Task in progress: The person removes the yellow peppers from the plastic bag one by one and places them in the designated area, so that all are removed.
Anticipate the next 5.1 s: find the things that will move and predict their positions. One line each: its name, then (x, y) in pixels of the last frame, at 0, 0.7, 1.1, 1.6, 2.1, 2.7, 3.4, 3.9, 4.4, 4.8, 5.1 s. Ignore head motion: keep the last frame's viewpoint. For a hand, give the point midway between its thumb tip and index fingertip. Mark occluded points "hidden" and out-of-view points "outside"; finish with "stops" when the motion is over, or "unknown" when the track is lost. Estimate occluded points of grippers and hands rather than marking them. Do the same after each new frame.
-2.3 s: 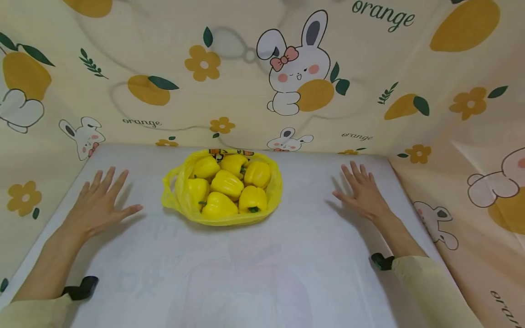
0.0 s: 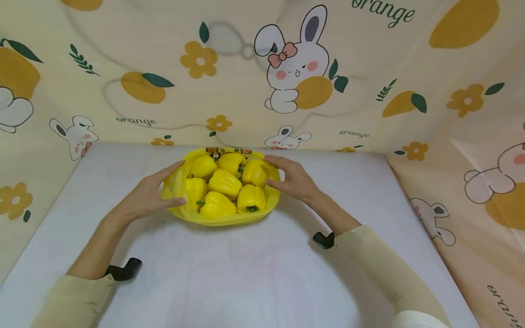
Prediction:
yellow bell pepper: (255, 173) (254, 171) (254, 171) (254, 171) (256, 166) (267, 156) (284, 155) (292, 158) (302, 156) stops
right hand: (269, 171) (259, 170) (259, 170) (259, 169) (263, 163) (274, 155) (293, 152) (300, 155) (310, 151) stops

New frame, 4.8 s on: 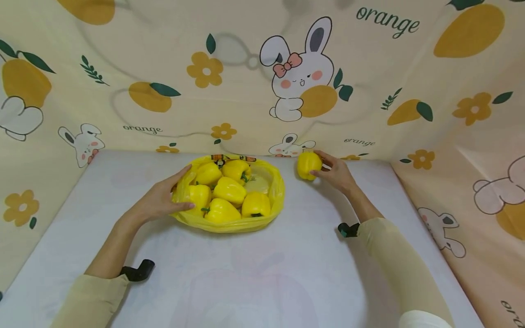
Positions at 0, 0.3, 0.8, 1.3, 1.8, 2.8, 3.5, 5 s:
right hand: (316, 161) (317, 160) (317, 159) (321, 156) (320, 155) (291, 173) (270, 188) (258, 200)

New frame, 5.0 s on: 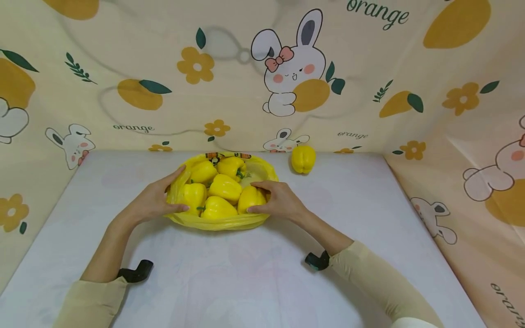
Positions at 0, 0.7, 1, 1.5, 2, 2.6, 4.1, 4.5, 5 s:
yellow bell pepper: (252, 200) (258, 187) (264, 177) (281, 167) (299, 153) (319, 149) (325, 164) stops
right hand: (254, 197) (262, 183) (269, 173) (285, 163) (303, 148) (322, 143) (330, 157) (330, 156) (329, 149)

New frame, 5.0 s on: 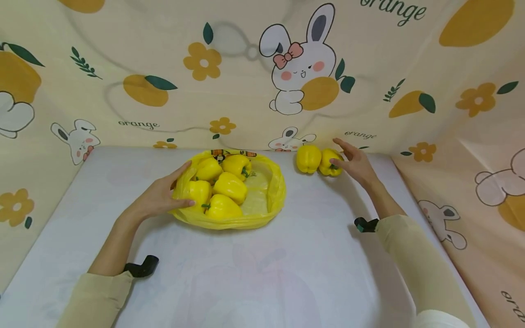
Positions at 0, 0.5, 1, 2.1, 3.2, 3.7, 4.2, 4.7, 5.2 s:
yellow bell pepper: (237, 166) (237, 166) (237, 166) (237, 166) (235, 164) (239, 163) (247, 159) (263, 154) (288, 146)
right hand: (335, 149) (317, 147) (289, 150) (249, 161) (238, 162) (241, 162) (250, 156) (266, 148) (291, 141)

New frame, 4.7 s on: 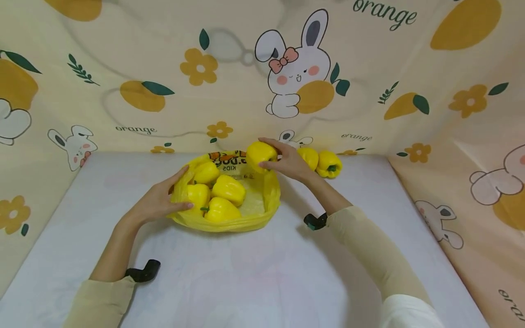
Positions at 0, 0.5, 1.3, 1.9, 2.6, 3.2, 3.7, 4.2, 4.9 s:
yellow bell pepper: (261, 157) (286, 149) (326, 141) (348, 145) (353, 153) (350, 162) stops
right hand: (264, 151) (288, 144) (331, 134) (355, 139) (361, 147) (356, 156) (357, 155) (357, 146) (317, 148)

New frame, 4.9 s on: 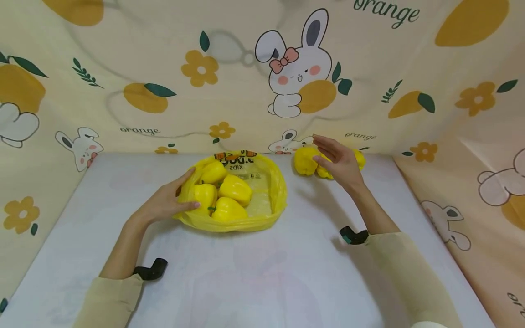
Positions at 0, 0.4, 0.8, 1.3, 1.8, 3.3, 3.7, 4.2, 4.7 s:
yellow bell pepper: (235, 190) (235, 190) (235, 190) (235, 190) (235, 190) (252, 176) (270, 175) (292, 178) (306, 182)
right hand: (319, 148) (295, 152) (275, 160) (253, 175) (245, 185) (259, 172) (277, 172) (301, 175) (313, 179)

